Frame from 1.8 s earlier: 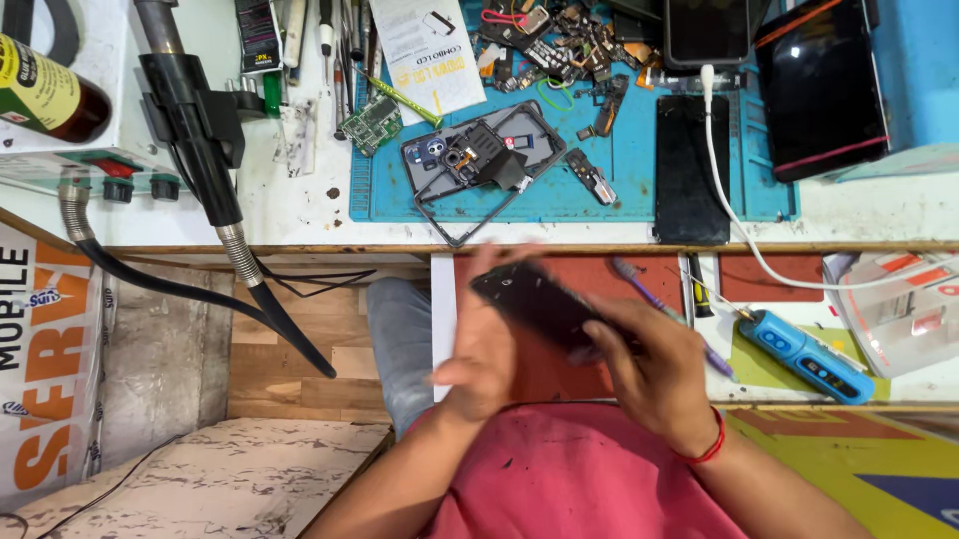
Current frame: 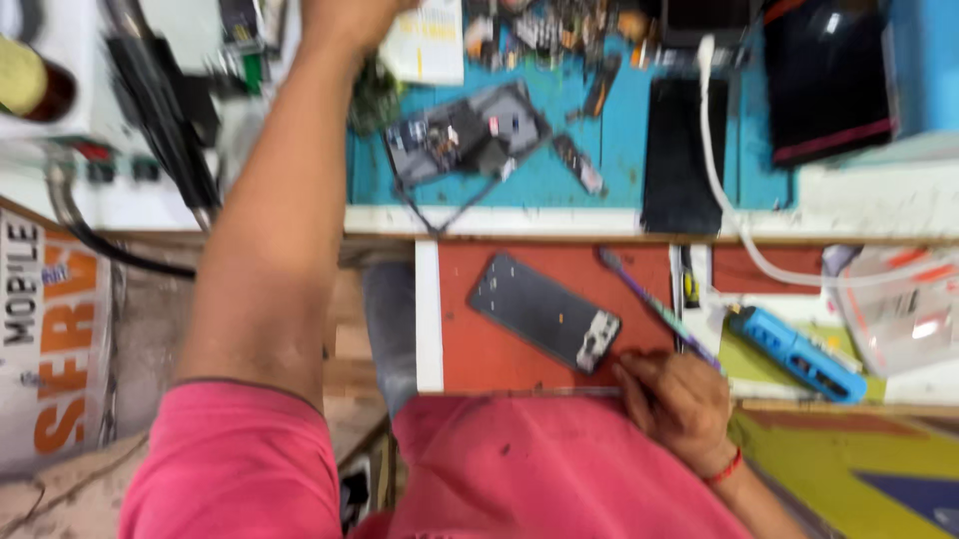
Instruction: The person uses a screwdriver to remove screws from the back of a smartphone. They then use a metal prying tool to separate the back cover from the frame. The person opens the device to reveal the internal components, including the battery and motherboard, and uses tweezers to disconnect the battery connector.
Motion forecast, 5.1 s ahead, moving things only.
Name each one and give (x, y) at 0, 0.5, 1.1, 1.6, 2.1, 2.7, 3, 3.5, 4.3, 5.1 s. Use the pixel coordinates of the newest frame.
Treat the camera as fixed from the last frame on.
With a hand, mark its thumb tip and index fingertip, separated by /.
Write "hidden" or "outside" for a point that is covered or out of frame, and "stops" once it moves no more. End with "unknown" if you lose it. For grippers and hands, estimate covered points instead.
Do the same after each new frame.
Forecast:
opened Vivo smartphone: (544, 311) (544, 311) (544, 311) (544, 311) (544, 311) (544, 311) (553, 308) (639, 296) (549, 273) (550, 266)
Crown LCD replacement screen with green backing: hidden hidden (603, 165) (702, 229) (615, 290) (722, 263) (719, 263) (752, 272) (656, 300) (596, 290)
white and yellow LCD package: (421, 36) outside outside outside outside hidden hidden hidden hidden hidden
left hand: outside (453, 50)/(441, 2) outside (628, 261)/(663, 213) (611, 308)/(607, 279) (518, 316)/(471, 277) (540, 323)/(495, 289) (617, 312)/(633, 258) (486, 305)/(566, 221) (508, 280)/(618, 266)
right hand: (619, 365)/(628, 362) (634, 301)/(640, 251) (642, 185)/(622, 155) (732, 249)/(745, 245) (608, 332)/(613, 277) (689, 328)/(705, 297) (691, 329)/(695, 297) (709, 335)/(719, 306) (676, 378)/(691, 338) (637, 351)/(629, 309)

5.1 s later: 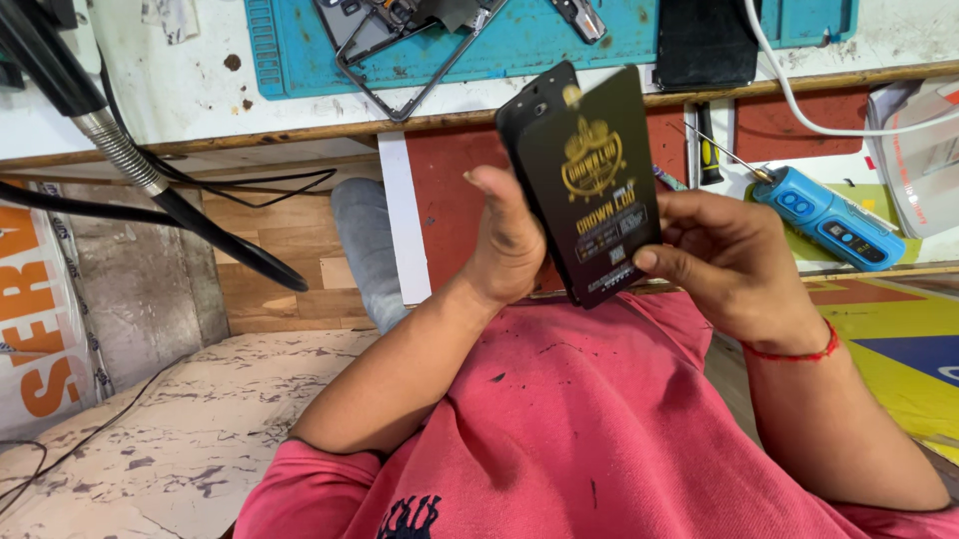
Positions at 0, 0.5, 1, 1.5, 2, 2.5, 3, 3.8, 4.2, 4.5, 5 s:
opened Vivo smartphone: (530, 157) (523, 180) (524, 193) (522, 196) (519, 203) (545, 166) (558, 132) (523, 150) (508, 175) (500, 196) (489, 189)
Crown LCD replacement screen with green backing: (593, 186) (589, 175) (573, 174) (564, 176) (556, 179) (554, 168) (603, 98) (562, 129) (549, 147) (575, 143) (523, 164)
left hand: (475, 180)/(619, 149) (465, 164)/(621, 159) (452, 152)/(612, 137) (449, 148)/(612, 158) (438, 137)/(588, 118) (504, 83)/(541, 97) (546, 147)/(511, 100) (564, 155)/(512, 93) (527, 201)/(499, 94) (510, 217)/(500, 115) (521, 187)/(465, 145)
right hand: (647, 255)/(635, 205) (639, 249)/(626, 197) (624, 243)/(613, 190) (621, 243)/(614, 178) (605, 244)/(613, 171) (602, 258)/(605, 203) (654, 234)/(662, 180) (618, 278)/(611, 214) (609, 259)/(579, 210) (651, 244)/(579, 187) (634, 232)/(586, 195)

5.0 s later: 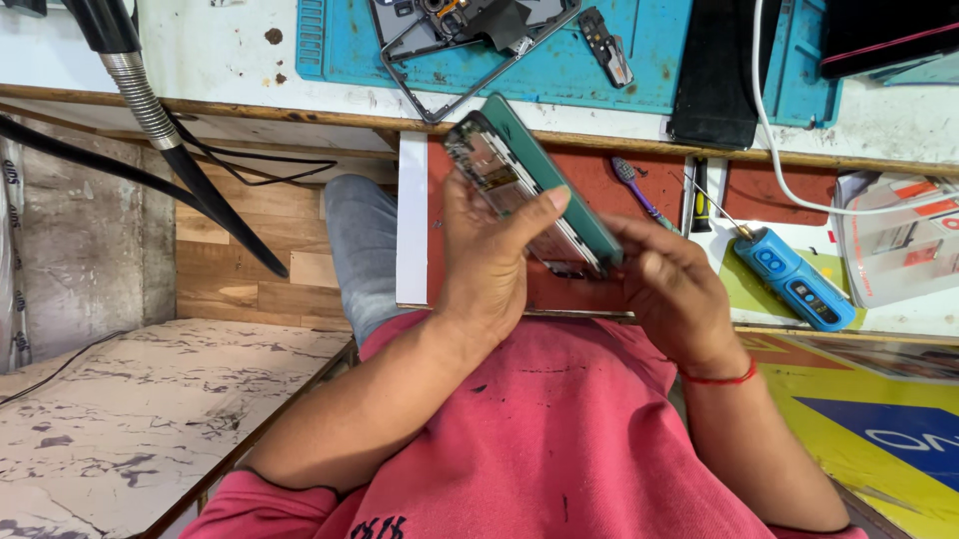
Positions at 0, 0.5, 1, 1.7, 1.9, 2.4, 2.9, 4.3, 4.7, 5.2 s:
opened Vivo smartphone: (524, 198) (532, 181) (524, 179) (537, 184) (508, 173) (514, 173) (530, 181) (500, 165) (514, 155) (513, 171)
Crown LCD replacement screen with green backing: (556, 181) (579, 176) (578, 174) (584, 172) (555, 163) (560, 167) (581, 181) (551, 151) (413, 90) (415, 112)
purple toothbrush: (655, 214) (655, 214) (655, 214) (655, 214) (655, 214) (720, 213) (744, 300) stops
metal tweezers: (688, 198) (688, 198) (688, 198) (688, 198) (688, 198) (688, 198) (704, 198) (708, 253) (607, 268) (605, 269)
left hand: (556, 201)/(504, 152) (537, 183)/(541, 162) (508, 172)/(505, 140) (527, 186)/(528, 150) (503, 181)/(506, 155) (505, 177)/(508, 150) (523, 184)/(526, 157) (483, 169)/(495, 137) (512, 181)/(521, 148) (523, 197)/(533, 154)
right hand: (649, 261)/(602, 221) (600, 273)/(591, 215) (685, 265)/(698, 235) (662, 280)/(695, 268) (695, 283)/(718, 249) (739, 258)/(746, 245) (695, 235)/(707, 231) (745, 262)/(712, 279) (602, 251)/(617, 249) (596, 240)/(605, 228)

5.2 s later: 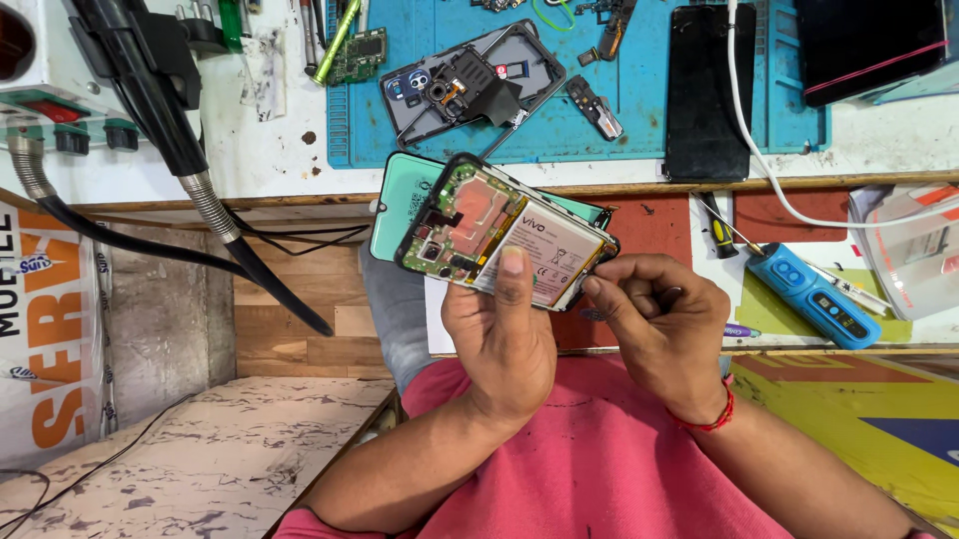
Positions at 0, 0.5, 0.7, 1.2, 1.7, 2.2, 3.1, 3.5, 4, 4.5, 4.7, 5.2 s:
opened Vivo smartphone: (506, 234) (511, 237) (511, 239) (511, 240) (529, 263) (506, 238) (507, 246) (509, 244) (509, 243) (506, 243) (512, 247) (517, 242)
Crown LCD replacement screen with green backing: (411, 202) (415, 207) (414, 210) (413, 205) (445, 233) (544, 212) (555, 227) (558, 227) (558, 227) (557, 221) (564, 227) (573, 229)
metal tweezers: (602, 314) (602, 316) (601, 316) (603, 318) (642, 355) (712, 369) (728, 368) (723, 357) (722, 344) (720, 343) (717, 326) (716, 293)
left hand: (511, 262)/(518, 223) (516, 267)/(532, 241) (514, 270)/(530, 244) (511, 269)/(520, 231) (543, 292)/(554, 270) (488, 253)/(494, 217) (480, 246)/(493, 221) (486, 250)/(494, 218) (486, 250)/(494, 219) (494, 260)/(499, 226) (498, 259)/(503, 225) (503, 249)/(510, 218)
right hand: (595, 284)/(603, 272) (593, 284)/(597, 275) (592, 284)/(598, 277) (600, 290)/(613, 281) (603, 294)/(616, 279) (827, 275)/(762, 314) (692, 352)/(710, 336) (690, 348)/(702, 332) (693, 341)/(699, 323) (690, 340)/(693, 321) (699, 326)/(694, 310) (704, 288)/(694, 297)

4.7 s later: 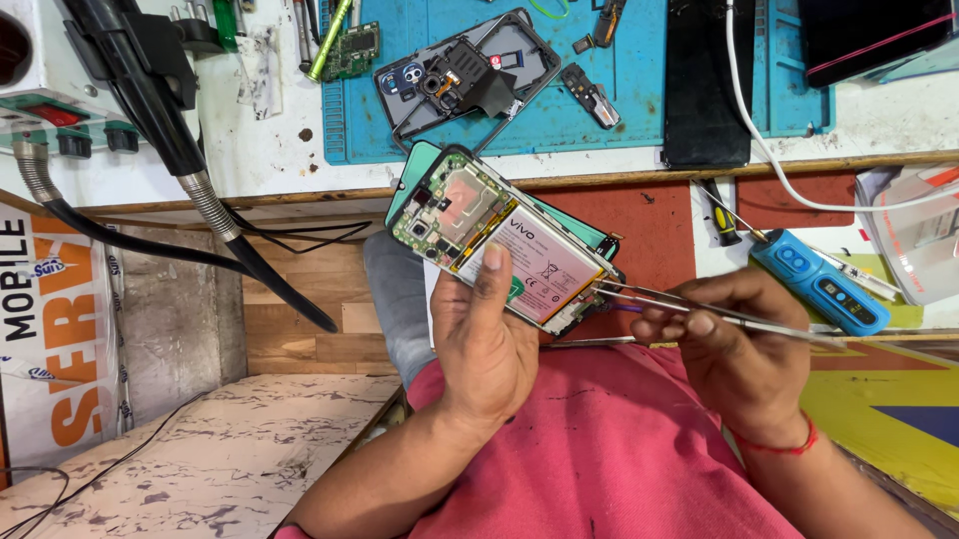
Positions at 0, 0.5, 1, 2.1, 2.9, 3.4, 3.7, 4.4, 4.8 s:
metal tweezers: (719, 314) (717, 282) (729, 286) (732, 309) (759, 334) (759, 316) (771, 320) (780, 343) (773, 307)
left hand: (492, 254)/(496, 219) (498, 243)/(504, 211) (500, 244)/(508, 210) (497, 243)/(508, 210) (487, 237)/(495, 209) (489, 240)/(494, 206) (490, 241)/(495, 207) (508, 249)/(515, 213) (505, 249)/(511, 205)
right hand: (702, 315)/(697, 298) (707, 275)/(697, 285) (715, 286)/(709, 294) (709, 315)/(708, 303) (730, 342)/(734, 324) (718, 314)/(723, 309) (732, 323)/(739, 311) (713, 327)/(723, 311) (719, 317)/(711, 308)

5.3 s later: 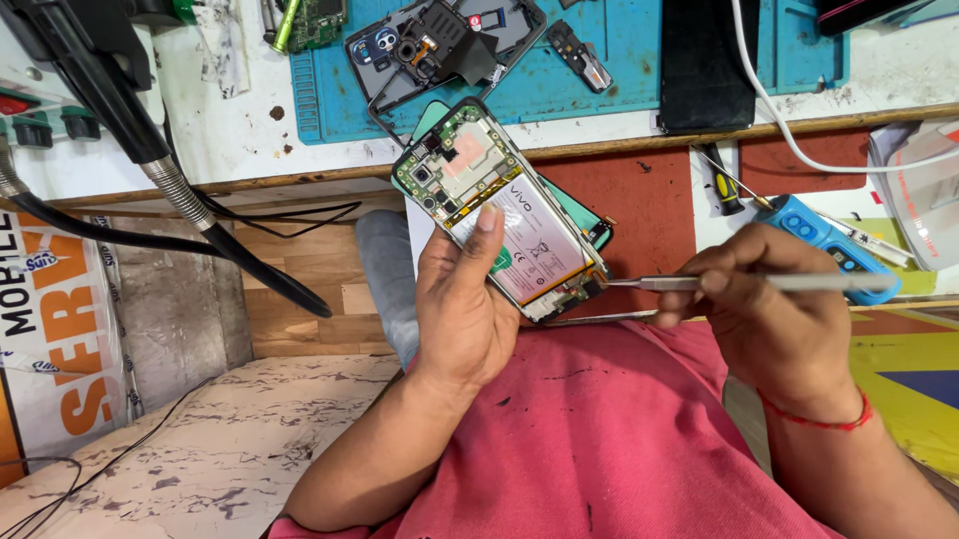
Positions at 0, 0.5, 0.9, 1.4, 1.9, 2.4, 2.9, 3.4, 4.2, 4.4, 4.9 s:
opened Vivo smartphone: (501, 211) (504, 209) (502, 208) (497, 208) (579, 314) (563, 349) (488, 243) (484, 251) (477, 242) stops
Crown LCD replacement screen with green backing: (562, 201) (537, 178) (532, 173) (535, 175) (631, 280) (645, 298) (685, 233) (667, 241) (608, 214) (595, 219) (567, 223)
metal tweezers: (749, 283) (753, 338) (747, 312) (719, 269) (656, 247) (604, 229) stops
left hand: (485, 218)/(494, 180) (473, 217)/(486, 180) (470, 215)/(480, 183) (463, 212)/(480, 180) (556, 299)/(594, 275) (546, 334)/(576, 311) (489, 244)/(482, 210) (493, 241)/(480, 216) (509, 241)/(482, 197) (504, 239)/(484, 198) (497, 236)/(491, 204)
right hand: (722, 276)/(714, 284) (731, 322)/(717, 322) (729, 298)/(721, 300) (689, 253)/(683, 230) (646, 244)/(578, 244) (657, 265)/(608, 258) (675, 270)/(677, 230) (644, 315)/(657, 220) (613, 283)/(595, 224) (603, 287)/(579, 229) (583, 286)/(545, 220)

